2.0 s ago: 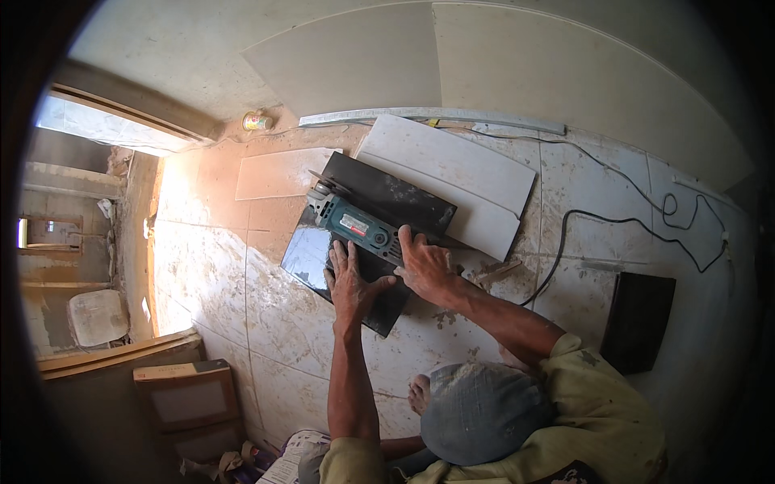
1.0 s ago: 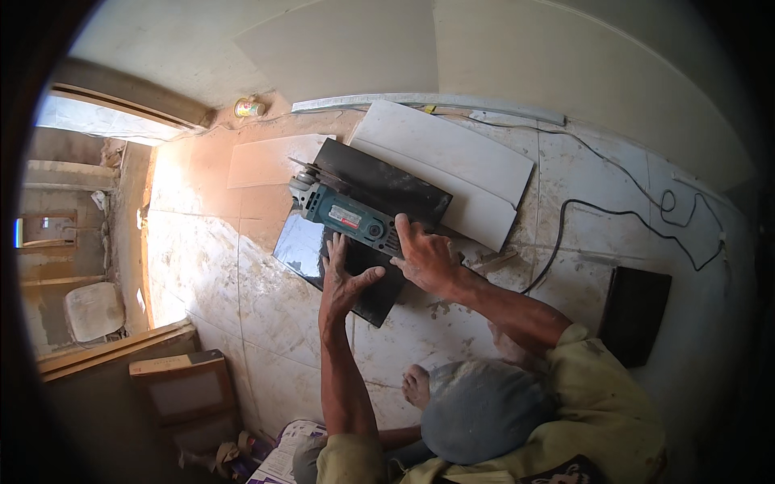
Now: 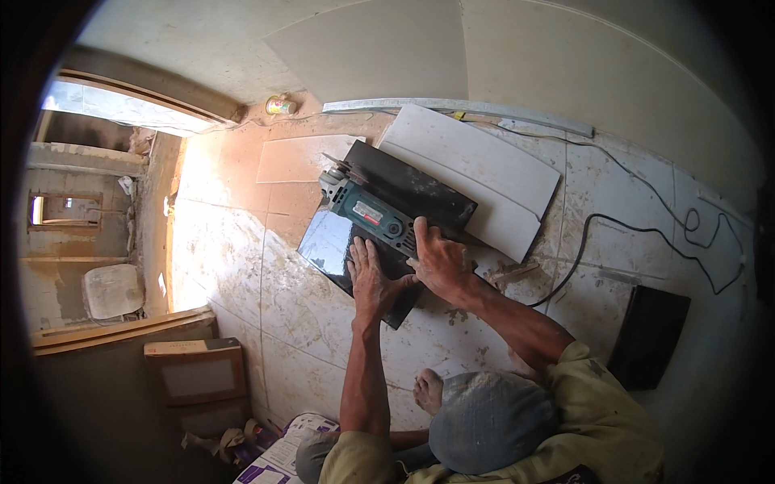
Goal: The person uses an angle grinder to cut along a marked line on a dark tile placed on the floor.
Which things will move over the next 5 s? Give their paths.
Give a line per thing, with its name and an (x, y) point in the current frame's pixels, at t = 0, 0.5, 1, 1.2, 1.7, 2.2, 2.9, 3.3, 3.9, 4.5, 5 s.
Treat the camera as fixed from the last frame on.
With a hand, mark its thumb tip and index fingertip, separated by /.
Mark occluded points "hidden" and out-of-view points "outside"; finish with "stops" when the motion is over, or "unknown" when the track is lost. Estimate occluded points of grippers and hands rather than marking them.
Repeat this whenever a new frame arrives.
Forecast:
teal angle grinder: (371, 215) (373, 216) (372, 215) (372, 215) (376, 216) (378, 218) (383, 221) (385, 223) (390, 226) (395, 230) (398, 234)
right hand: (414, 262)/(425, 225) (415, 262)/(425, 230) (415, 261)/(424, 229) (415, 261)/(424, 229) (416, 262)/(426, 232) (419, 265)/(429, 234) (425, 267)/(435, 236) (428, 269)/(438, 238) (433, 270)/(443, 240) (437, 273)/(447, 242) (441, 277)/(450, 247)

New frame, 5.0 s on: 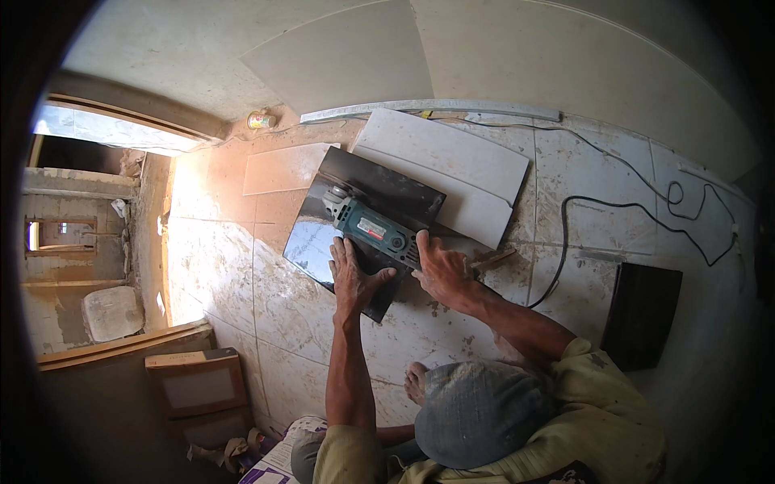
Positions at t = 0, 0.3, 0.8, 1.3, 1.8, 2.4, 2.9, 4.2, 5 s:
teal angle grinder: (374, 231) (376, 232) (380, 234) (384, 236) (387, 238) (392, 242) (395, 244) (406, 252) (410, 255)
right hand: (419, 270)/(425, 240) (421, 271)/(428, 245) (425, 274)/(432, 246) (429, 277)/(435, 245) (432, 279)/(440, 248) (438, 283)/(444, 253) (442, 286)/(448, 255) (453, 292)/(459, 259) (461, 295)/(466, 263)

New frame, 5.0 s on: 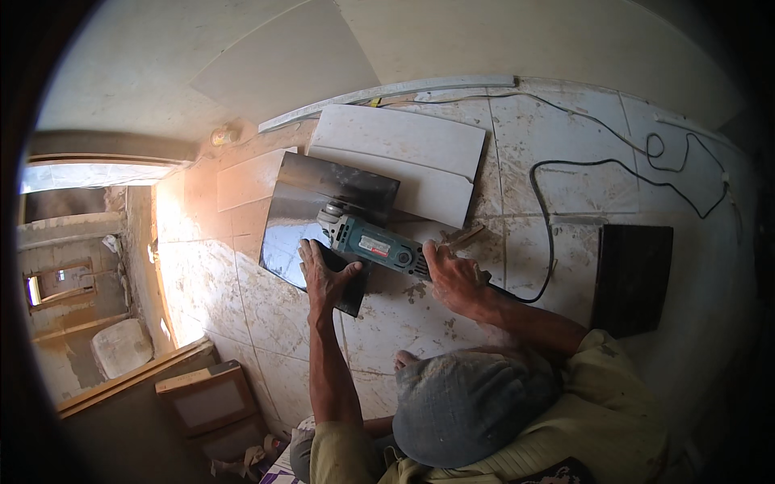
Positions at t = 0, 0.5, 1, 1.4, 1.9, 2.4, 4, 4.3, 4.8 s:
teal angle grinder: (377, 246) (380, 247) (384, 249) (388, 252) (391, 253) (395, 255) (410, 262) (425, 263) (424, 237)
right hand: (434, 279)/(433, 246) (439, 278)/(437, 249) (442, 277)/(441, 247) (445, 280)/(444, 248) (449, 283)/(447, 249) (453, 283)/(451, 253) (467, 289)/(465, 260) (478, 296)/(479, 265) (472, 281)/(472, 239)

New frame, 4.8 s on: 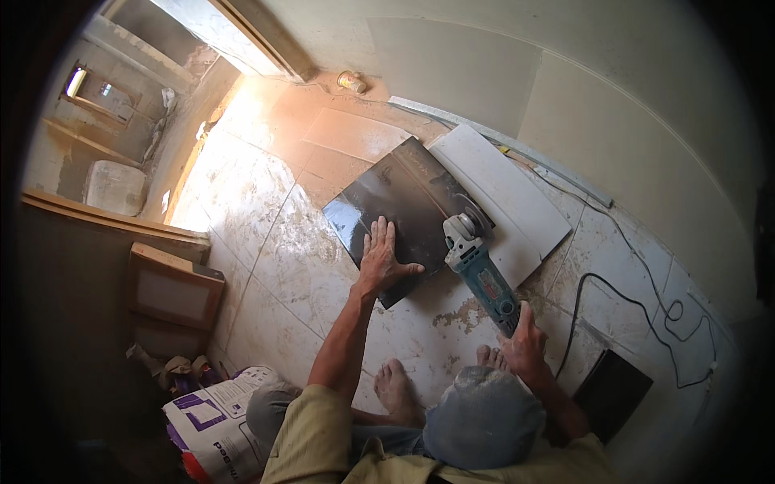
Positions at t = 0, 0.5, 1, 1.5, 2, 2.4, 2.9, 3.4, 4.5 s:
teal angle grinder: (484, 278) (417, 196) (395, 185) (393, 184) (394, 184) (392, 186) (396, 189) (400, 194) (408, 206)
left hand: (422, 272)/(388, 223) (378, 256)/(352, 260) (381, 256)/(366, 257) stops
right hand: (499, 335)/(521, 302) (447, 247)/(461, 224) (425, 231)/(436, 215) (420, 234)/(433, 215) (423, 232)/(435, 214) (425, 231)/(435, 212) (427, 236)/(439, 216) (424, 246)/(440, 227) (434, 257)/(448, 239)

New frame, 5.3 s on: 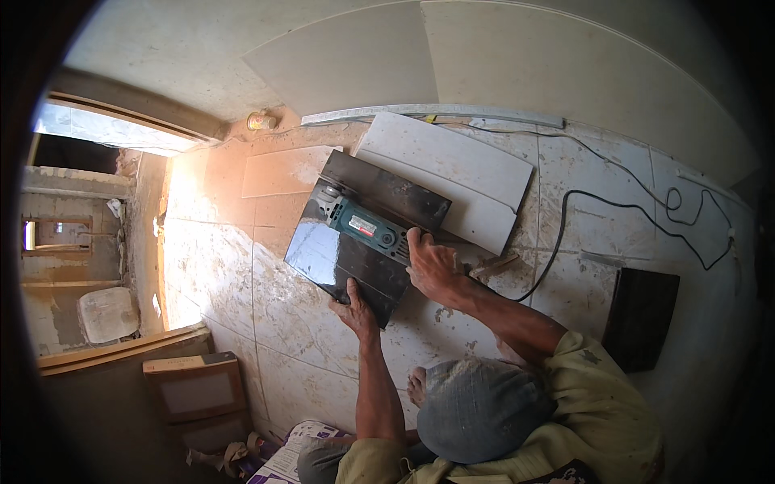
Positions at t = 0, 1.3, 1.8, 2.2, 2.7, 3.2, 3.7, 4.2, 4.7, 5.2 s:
teal angle grinder: (366, 227) (381, 235) (389, 240) (397, 244) (407, 243) (407, 252) (430, 264) (513, 218) (538, 210) (534, 189)
large glossy dark tile: (363, 244) (363, 243) (363, 243) (364, 244) (355, 251) (352, 252) (349, 253) (361, 254) (359, 255) (324, 304)
left hand: (350, 280)/(341, 288) (349, 280)/(340, 287) (350, 280)/(338, 285) (350, 280)/(337, 285) (349, 280)/(338, 285) (344, 282)/(338, 286) (320, 290)/(315, 296) (325, 191)/(296, 174) (314, 195)/(305, 210) (251, 270)/(263, 284)
right hand: (415, 262)/(419, 240) (428, 274)/(435, 250) (436, 279)/(443, 257) (444, 286)/(451, 262) (457, 287)/(460, 261) (454, 299)/(459, 268) (472, 311)/(478, 276) (531, 280)/(549, 247) (549, 269)/(566, 237) (545, 258)/(562, 229)

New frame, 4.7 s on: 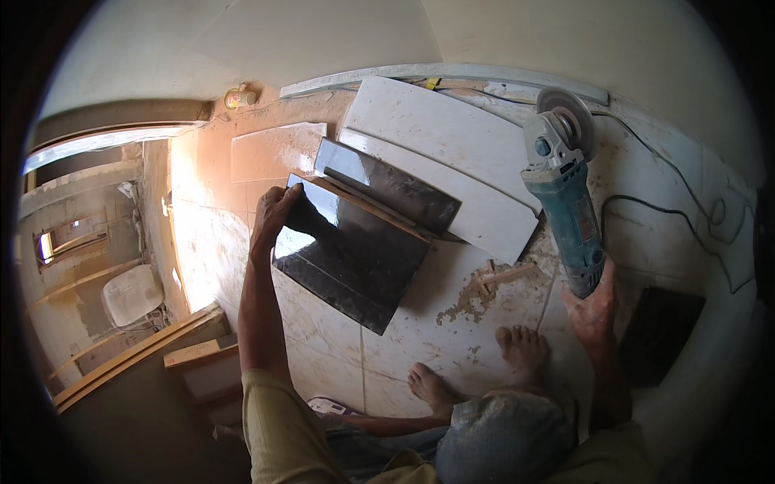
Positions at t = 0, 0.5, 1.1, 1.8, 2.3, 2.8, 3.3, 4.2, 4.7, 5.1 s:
teal angle grinder: (567, 212) (566, 189) (557, 180) (544, 175) (530, 179) (527, 173) (519, 175) (551, 175) (560, 171) (510, 195)
large glossy dark tile: (352, 253) (320, 305) (337, 347) (334, 344) (334, 334) (338, 329) (322, 337) stops
narrow dark tile strip: (387, 186) (387, 186) (387, 186) (387, 186) (387, 186) (387, 186) (387, 186) (394, 193) (269, 191) (328, 224)
left hand: (298, 186)/(293, 198) (245, 273)/(259, 283) (272, 326)/(287, 321) (278, 311)/(292, 317) (284, 296)/(290, 311) (294, 292)/(296, 303) (282, 252)/(271, 249) (364, 183)/(360, 156) (277, 204)/(286, 207) (331, 225)/(342, 228)
right hand: (569, 287)/(595, 253) (565, 278)/(592, 245) (550, 272)/(585, 240) (543, 268)/(579, 230) (532, 267)/(564, 229) (528, 259)/(561, 222) (520, 251)/(552, 218) (544, 253)/(579, 221) (548, 257)/(586, 222) (523, 275)/(552, 239)

